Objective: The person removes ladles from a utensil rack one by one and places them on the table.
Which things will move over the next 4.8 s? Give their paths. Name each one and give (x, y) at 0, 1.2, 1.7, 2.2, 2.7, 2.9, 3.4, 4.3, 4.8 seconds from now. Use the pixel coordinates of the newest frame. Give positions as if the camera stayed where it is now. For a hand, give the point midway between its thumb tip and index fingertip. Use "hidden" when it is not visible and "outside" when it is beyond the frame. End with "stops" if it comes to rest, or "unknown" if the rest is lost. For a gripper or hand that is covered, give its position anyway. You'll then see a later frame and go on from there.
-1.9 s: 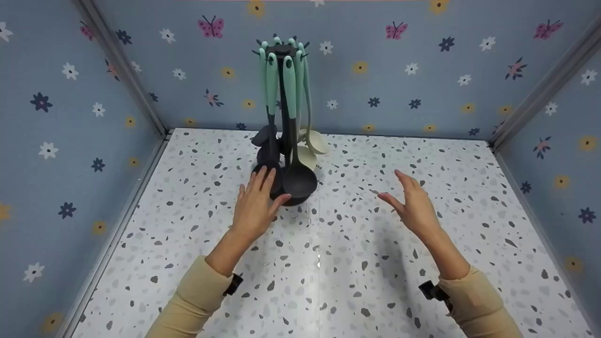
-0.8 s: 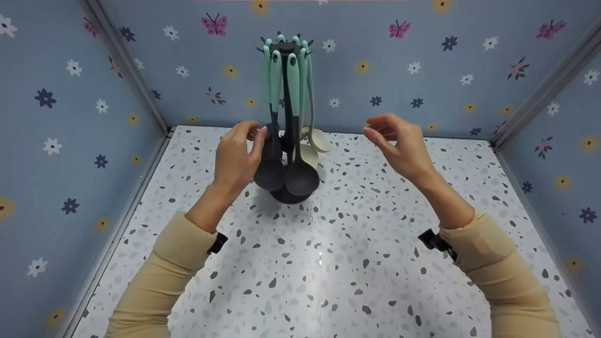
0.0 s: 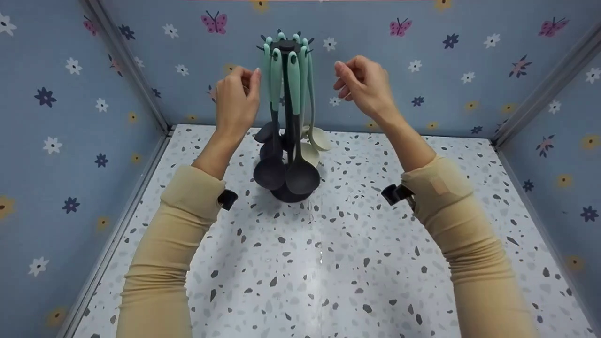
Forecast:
black utensil rack with hanging ladles: (288, 124) (289, 123) (290, 123) (291, 124) (292, 124) (294, 125) (307, 129) (335, 139) (343, 146)
black ladle with mint handle: (297, 129) (297, 129) (297, 128) (300, 129) (302, 130) (305, 130) (318, 135) (348, 148) (359, 155)
cream ladle with mint handle: (302, 117) (302, 117) (304, 117) (305, 118) (311, 151) (314, 152) (327, 158) (351, 171) (349, 175)
cream serving spoon with mint handle: (313, 104) (313, 104) (313, 105) (315, 105) (316, 106) (319, 106) (332, 110) (361, 123) (368, 138)
left hand: (253, 72) (254, 45) (256, 45) (255, 46) (259, 46) (263, 48) (275, 53) (311, 67) (324, 75)
right hand: (329, 67) (301, 52) (303, 55) (308, 55) (312, 55) (316, 56) (331, 60) (369, 74) (380, 81)

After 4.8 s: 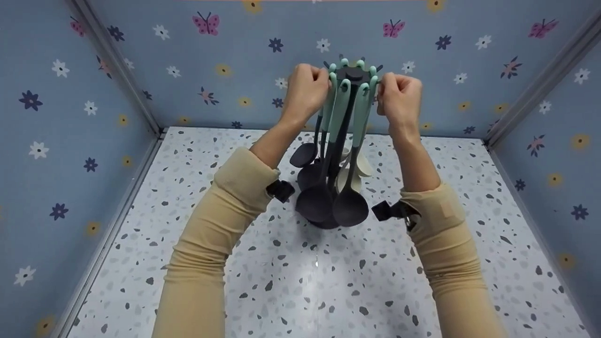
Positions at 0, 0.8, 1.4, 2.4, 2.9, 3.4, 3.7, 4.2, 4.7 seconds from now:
black ladle with mint handle: (354, 158) (356, 159) (355, 159) (355, 159) (353, 159) (353, 160) (354, 162) (356, 162) (369, 165)
cream ladle with mint handle: (345, 178) (347, 180) (355, 144) stops
cream serving spoon with mint handle: (362, 141) (366, 165) (365, 131) stops
left hand: (318, 78) (324, 77) (333, 71) stops
right hand: (374, 83) (376, 86) (373, 111) (349, 166) (338, 173) (338, 174) (340, 175) (343, 176) (352, 180)

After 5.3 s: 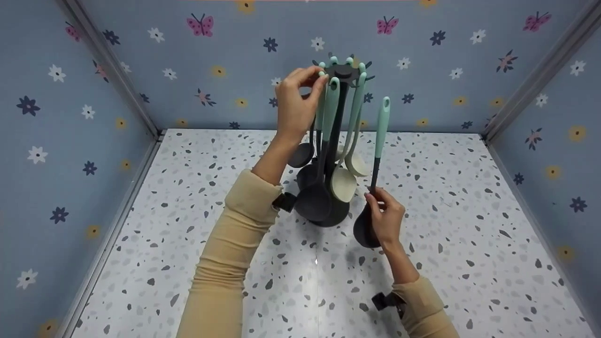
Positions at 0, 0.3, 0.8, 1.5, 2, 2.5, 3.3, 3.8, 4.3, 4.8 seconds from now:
black ladle with mint handle: (375, 175) (377, 182) (377, 196) (373, 207) (372, 214) (371, 214) (369, 216) (369, 226) stops
right hand: (361, 187) (364, 192) (366, 201) (365, 212) (364, 220) (363, 221) (365, 220) (360, 204) (355, 180) (345, 163)

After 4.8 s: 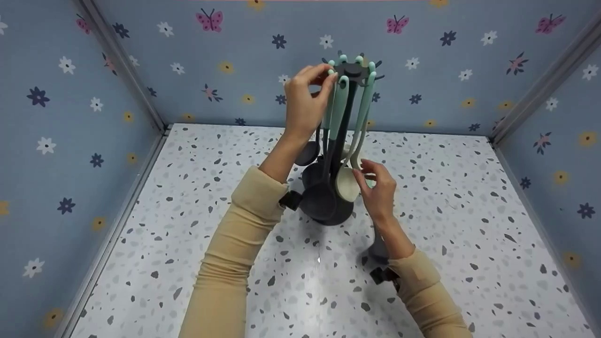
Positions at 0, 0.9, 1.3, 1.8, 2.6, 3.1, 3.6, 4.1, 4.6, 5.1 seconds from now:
cream ladle with mint handle: (356, 139) (356, 139) (356, 139) (358, 140) (384, 150) (403, 164) (412, 183) (413, 198) (408, 210) (403, 213)
right hand: (351, 162) (341, 148) (341, 148) (342, 149) (366, 161) (391, 171) (402, 187) (404, 199) (401, 210) (398, 213)

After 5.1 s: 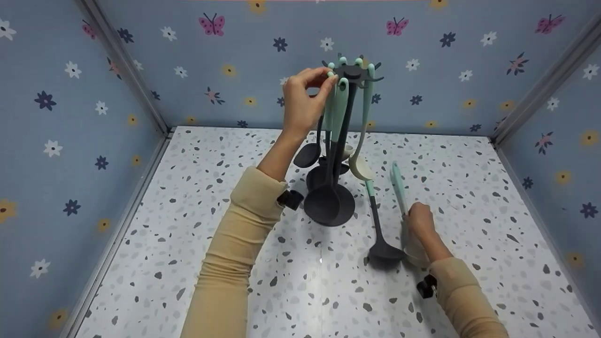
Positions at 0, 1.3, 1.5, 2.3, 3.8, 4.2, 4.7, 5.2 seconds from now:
cream serving spoon with mint handle: (364, 127) (364, 127) (364, 127) (364, 127) (366, 127) (366, 126) (372, 124) (394, 127)
right hand: (400, 214) (398, 208) (394, 201) (377, 156) (353, 131) (356, 131) (362, 128) (385, 131)

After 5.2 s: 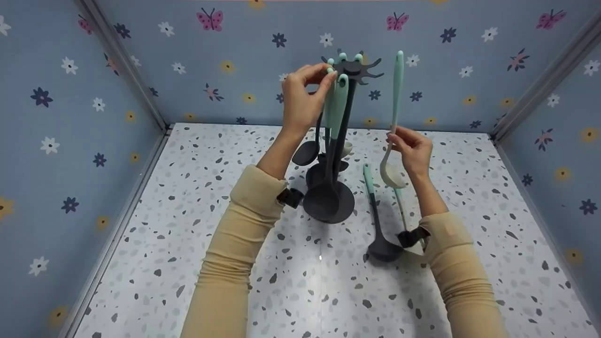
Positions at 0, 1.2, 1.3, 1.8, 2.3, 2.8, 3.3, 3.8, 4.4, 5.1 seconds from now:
cream serving spoon with mint handle: (394, 123) (434, 170) (436, 174) (437, 192) (434, 203) (433, 210) (433, 212) (433, 212) (430, 203) (430, 203)
right hand: (385, 128) (424, 165) (425, 169) (428, 188) (427, 198) (425, 204) (425, 207) (426, 202) (404, 185) (366, 168)

